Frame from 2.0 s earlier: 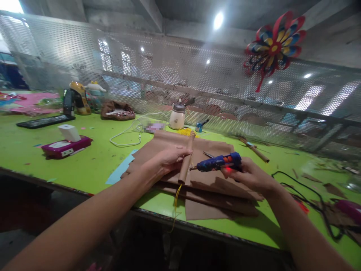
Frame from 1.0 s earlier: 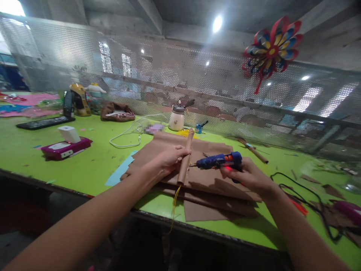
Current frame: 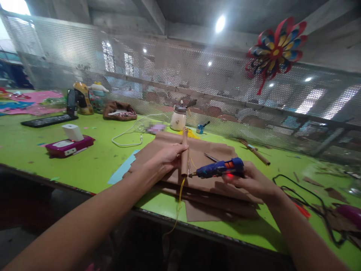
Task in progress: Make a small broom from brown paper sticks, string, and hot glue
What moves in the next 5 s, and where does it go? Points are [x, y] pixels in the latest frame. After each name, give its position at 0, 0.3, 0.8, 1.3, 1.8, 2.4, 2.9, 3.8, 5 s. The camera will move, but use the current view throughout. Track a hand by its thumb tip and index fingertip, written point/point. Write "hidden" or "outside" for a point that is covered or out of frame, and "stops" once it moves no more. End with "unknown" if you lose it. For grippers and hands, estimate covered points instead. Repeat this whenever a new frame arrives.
brown paper broom with yellow string: [184, 154] [184, 153] [186, 154] [185, 153] [182, 149] [180, 147] [181, 148] [181, 138] [183, 135]
blue hot glue gun: [222, 168] [224, 168] [224, 156] [222, 161] [221, 164] [228, 148] [210, 146] [213, 150] [213, 150]
left hand: [188, 148]/[189, 147] [187, 147]/[189, 146] [189, 149]/[190, 147] [189, 147]/[191, 146] [184, 142]/[186, 141] [184, 142]/[182, 142] [186, 143]/[184, 144] [185, 140]/[182, 139] [189, 138]/[189, 135]
right hand: [224, 178]/[224, 182] [225, 178]/[224, 182] [224, 164]/[222, 172] [222, 170]/[221, 177] [222, 174]/[219, 179] [220, 154]/[222, 152] [208, 154]/[213, 148] [185, 162]/[186, 165] [193, 162]/[186, 160]

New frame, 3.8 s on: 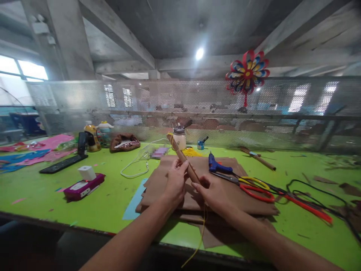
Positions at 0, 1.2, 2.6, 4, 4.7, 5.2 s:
brown paper broom with yellow string: [185, 161] [187, 158] [187, 161] [218, 166] [229, 127] [211, 140]
left hand: [189, 162]/[187, 162] [192, 160]/[191, 157] [189, 159]/[189, 158] [156, 151]/[158, 148] [154, 139]/[147, 142] [182, 119]/[184, 112]
right hand: [193, 184]/[194, 186] [200, 182]/[194, 182] [201, 185]/[195, 181] [259, 185]/[259, 190] [254, 157]/[249, 158] [242, 165]/[239, 163]

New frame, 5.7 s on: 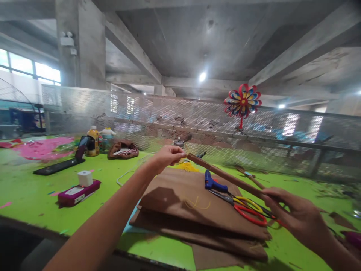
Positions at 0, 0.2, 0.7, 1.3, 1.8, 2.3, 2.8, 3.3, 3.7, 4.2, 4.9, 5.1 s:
brown paper broom with yellow string: [226, 176] [225, 178] [237, 182] [237, 189] [242, 158] [249, 157] [259, 158] [224, 152] [213, 167] [202, 172] [190, 165] [193, 168]
left hand: [188, 155]/[185, 159] [184, 155]/[185, 160] [187, 169]/[188, 174] [196, 164]/[195, 170] [201, 166]/[199, 167] [184, 181]/[187, 180] [162, 164]/[164, 162] [212, 130]/[214, 134] [205, 150]/[208, 148] [205, 161]/[206, 159] [194, 161]/[199, 160] [197, 165]/[201, 164]
right hand: [265, 202]/[261, 195] [266, 202]/[262, 197] [284, 211]/[278, 202] [284, 210]/[280, 207] [275, 187]/[273, 186] [281, 190]/[276, 188] [291, 194]/[287, 192] [257, 186]/[256, 178] [230, 197]/[232, 192] [216, 204]/[213, 198] [197, 181]/[196, 192] [198, 184]/[195, 195]

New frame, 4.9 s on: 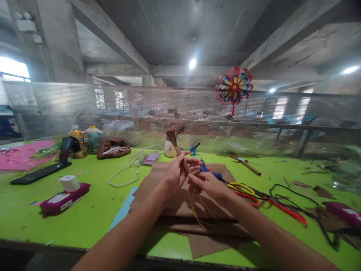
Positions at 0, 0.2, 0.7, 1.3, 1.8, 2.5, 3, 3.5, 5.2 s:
brown paper broom with yellow string: [182, 160] [184, 163] [189, 166] [189, 164] [182, 163] [208, 174] [197, 169] [185, 165] [185, 168]
left hand: [185, 155]/[191, 153] [188, 159]/[193, 157] [195, 166]/[195, 163] [198, 168]/[194, 164] [193, 166]/[189, 159] [213, 183]/[216, 175] [204, 173]/[206, 170] [190, 165]/[191, 163] [190, 173]/[192, 168]
right hand: [189, 176]/[189, 186] [191, 178]/[189, 190] [191, 179]/[190, 191] [191, 177]/[189, 187] [193, 176]/[195, 188] [215, 159]/[213, 161] [215, 164]/[215, 167] [200, 172]/[196, 179] unknown

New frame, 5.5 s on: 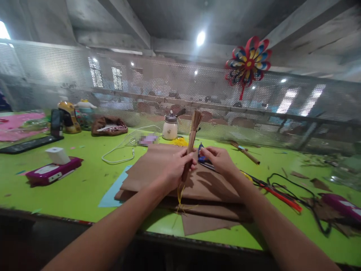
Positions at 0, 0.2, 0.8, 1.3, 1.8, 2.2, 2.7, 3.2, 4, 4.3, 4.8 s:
brown paper broom with yellow string: [190, 149] [195, 147] [203, 144] [203, 142] [204, 140] [203, 142] [198, 141] [201, 125] [187, 149] [196, 151] [201, 152]
left hand: [196, 154]/[198, 152] [201, 157]/[202, 157] [207, 165]/[208, 166] [207, 160]/[207, 160] [208, 162]/[209, 167] [207, 163]/[207, 169] [204, 161]/[205, 165] [187, 141]/[187, 143] [188, 145]/[188, 147] [200, 156]/[197, 156] [201, 157]/[197, 155]

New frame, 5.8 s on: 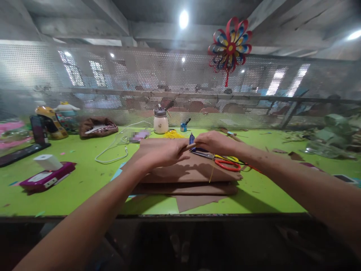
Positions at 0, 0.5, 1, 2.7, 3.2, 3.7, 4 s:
brown paper broom with yellow string: [187, 148] [181, 148] [178, 157] hidden [181, 157] [182, 152] [187, 146]
small brown paper sheet: [196, 202] [196, 202] [196, 202] [197, 172] [199, 175] [196, 172] [194, 170]
left hand: [188, 156]/[190, 151] [178, 152]/[180, 154] [186, 162]/[182, 163] unknown
right hand: [196, 145]/[196, 147] [195, 149]/[193, 151] [225, 154]/[223, 151] [215, 168]/[216, 171] [226, 187]/[221, 182] [219, 187]/[215, 188] [205, 169]/[199, 158]

